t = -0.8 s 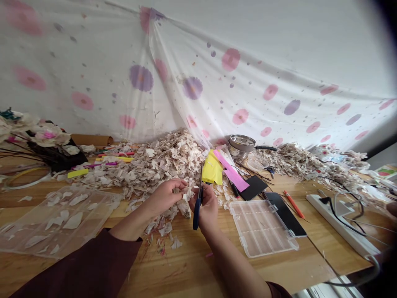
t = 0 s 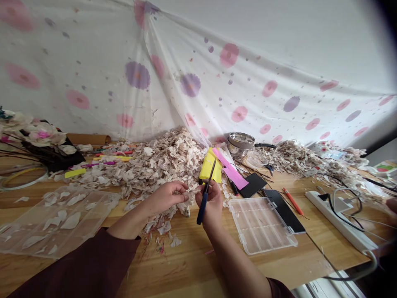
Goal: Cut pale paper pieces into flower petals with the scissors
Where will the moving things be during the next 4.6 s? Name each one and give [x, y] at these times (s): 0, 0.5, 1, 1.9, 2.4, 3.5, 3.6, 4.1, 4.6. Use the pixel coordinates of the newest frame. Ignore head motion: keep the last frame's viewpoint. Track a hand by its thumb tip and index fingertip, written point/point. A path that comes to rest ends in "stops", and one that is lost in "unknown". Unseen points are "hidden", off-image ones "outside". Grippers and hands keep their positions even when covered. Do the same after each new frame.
blue-handled scissors: [206, 192] [211, 190] [205, 189] [198, 193] [187, 208] [182, 209] [181, 209] [181, 208] [181, 205]
pale paper petal piece: [191, 192] [192, 195] [188, 188] [186, 187] [166, 172] [164, 177] [163, 177] [162, 177] [161, 175]
left hand: [192, 197]/[187, 199] [190, 197]/[187, 199] [188, 186]/[189, 187] [185, 183]/[183, 184] [169, 171]/[167, 173] [165, 180]/[160, 184] [165, 180]/[162, 184] [164, 180]/[163, 183] [165, 178]/[166, 180]
right hand: [196, 192]/[202, 183] [201, 188]/[208, 180] [193, 187]/[198, 185] [185, 195]/[194, 185] [174, 215]/[175, 196] [169, 223]/[166, 207] [169, 223]/[166, 208] [168, 224]/[171, 219] [168, 219]/[167, 215]

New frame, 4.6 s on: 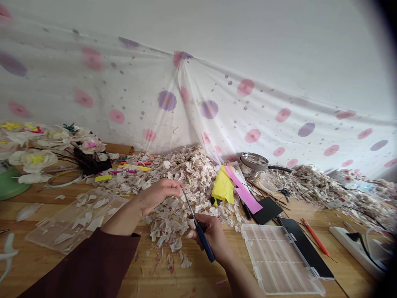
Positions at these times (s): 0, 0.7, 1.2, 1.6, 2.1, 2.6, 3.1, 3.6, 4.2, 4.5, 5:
blue-handled scissors: [197, 223] [217, 207] [222, 207] [223, 207] [219, 207] [222, 207] [222, 206] [221, 207] [217, 209] [208, 218] [212, 220]
pale paper petal piece: [181, 190] [203, 204] [205, 204] [204, 206] [204, 204] [205, 205] [204, 205] [204, 205] [199, 196] [195, 190] [190, 184]
left hand: [185, 193]/[185, 195] [203, 202]/[201, 201] [204, 203]/[201, 201] [205, 207]/[203, 204] [203, 204]/[200, 203] [204, 204]/[200, 204] [204, 206]/[202, 205] [203, 204]/[201, 203] [198, 196]/[195, 193] [194, 191]/[191, 187] [188, 184]/[185, 183]
right hand: [185, 236]/[183, 231] [201, 212]/[210, 198] [206, 208]/[214, 199] [209, 207]/[215, 200] [204, 210]/[211, 201] [207, 208]/[214, 200] [209, 207]/[215, 200] [207, 207]/[214, 200] [209, 206]/[208, 206] [199, 220]/[198, 214] [207, 225]/[204, 213]

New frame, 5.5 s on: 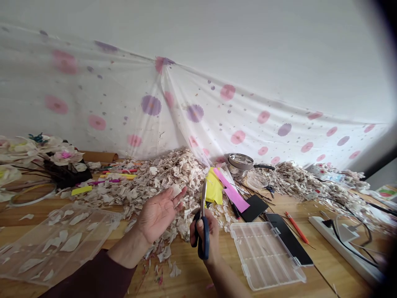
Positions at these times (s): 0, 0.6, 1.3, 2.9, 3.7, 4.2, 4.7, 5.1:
blue-handled scissors: [203, 217] [197, 225] [205, 219] [187, 230] stops
pale paper petal piece: [176, 190] [174, 189] [173, 190] [182, 194] [182, 196] stops
left hand: [174, 189]/[171, 189] [171, 189]/[168, 188] [170, 189]/[168, 189] [178, 196]/[178, 193] [177, 196]/[179, 193] [174, 193]/[173, 191] [173, 192]/[174, 188] [176, 195]/[177, 190]
right hand: [199, 219]/[195, 216] [192, 230]/[189, 218] [202, 222]/[195, 212] [183, 236]/[175, 222] [184, 237]/[177, 225] [179, 236]/[182, 232] [185, 237]/[181, 228] [184, 240]/[178, 227]

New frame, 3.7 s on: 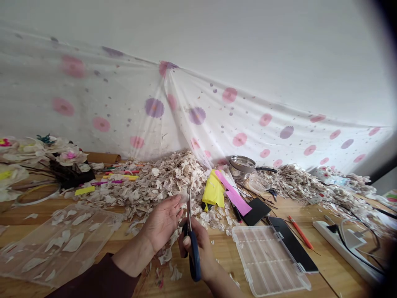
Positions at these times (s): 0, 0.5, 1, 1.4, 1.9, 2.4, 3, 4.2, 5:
blue-handled scissors: [190, 231] [189, 231] [192, 231] [190, 232] [188, 231] [190, 229] [205, 217] [194, 230] [186, 232]
pale paper petal piece: [184, 198] [181, 198] [179, 196] [181, 198] [179, 197] [179, 198] [190, 219] [177, 199] [173, 198]
left hand: [179, 197]/[180, 194] [176, 195]/[175, 193] [175, 194]/[176, 189] [178, 196]/[179, 192] [176, 195]/[175, 192] [176, 197]/[177, 195] [188, 227]/[187, 226] [181, 202]/[179, 201] [175, 201]/[174, 202]
right hand: [186, 239]/[178, 227] [181, 238]/[183, 234] [187, 240]/[182, 230] [186, 242]/[179, 229] [184, 239]/[180, 233] [186, 234]/[183, 232] [187, 223]/[198, 212] [183, 235]/[182, 219] [176, 243]/[172, 226]

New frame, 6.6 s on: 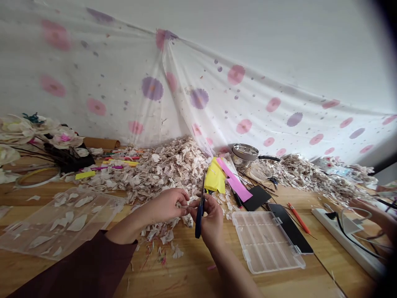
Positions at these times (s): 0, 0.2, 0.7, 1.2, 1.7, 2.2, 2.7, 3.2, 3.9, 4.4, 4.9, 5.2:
blue-handled scissors: [201, 205] [203, 204] [208, 200] [196, 212] [189, 215] [188, 214] [188, 214] [210, 199] [191, 212] [181, 225] [159, 234] [158, 237]
pale paper petal piece: [189, 204] [190, 201] [190, 198] [178, 181] [179, 182] [178, 182] [178, 181] [190, 195] [174, 216] [158, 214] [127, 216] [130, 212]
left hand: [190, 212]/[186, 214] [188, 207]/[186, 209] [196, 205]/[194, 201] [182, 184]/[180, 179] [184, 185]/[182, 179] [183, 186]/[181, 180] [183, 184]/[181, 180] [194, 200]/[195, 197] [176, 222]/[173, 222] [158, 216]/[162, 209] [129, 217]/[129, 216] [128, 214]/[129, 210]
right hand: [187, 207]/[195, 200] [187, 206]/[197, 196] [193, 204]/[201, 195] [187, 215]/[187, 209] [185, 222]/[178, 208] [184, 220]/[176, 210] [182, 218]/[177, 212] [191, 205]/[202, 195] [174, 220]/[184, 205] [163, 236]/[173, 221] [142, 251]/[147, 227] [142, 259]/[148, 234]

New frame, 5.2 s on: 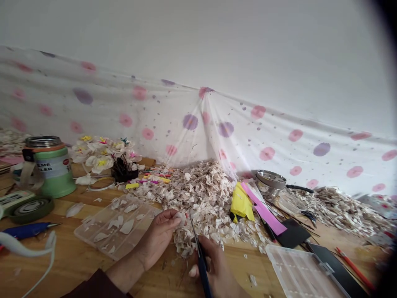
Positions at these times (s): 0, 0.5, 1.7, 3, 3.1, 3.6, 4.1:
blue-handled scissors: [199, 251] [198, 257] [200, 257] [200, 259] [200, 259] [212, 246] [214, 243]
pale paper petal piece: [181, 218] [182, 221] [182, 223] [181, 223] [181, 223] [190, 234] [198, 246]
left hand: [181, 218]/[180, 217] [181, 225]/[182, 218] [180, 226]/[183, 218] [180, 225]/[185, 219] [180, 226]/[185, 219] [190, 233]/[190, 235] [199, 245]/[197, 252]
right hand: [189, 268]/[188, 247] [187, 279]/[185, 252] [200, 278]/[194, 271] [202, 278]/[187, 261] [200, 278]/[185, 262] [197, 259]/[200, 240] [198, 253]/[204, 236]

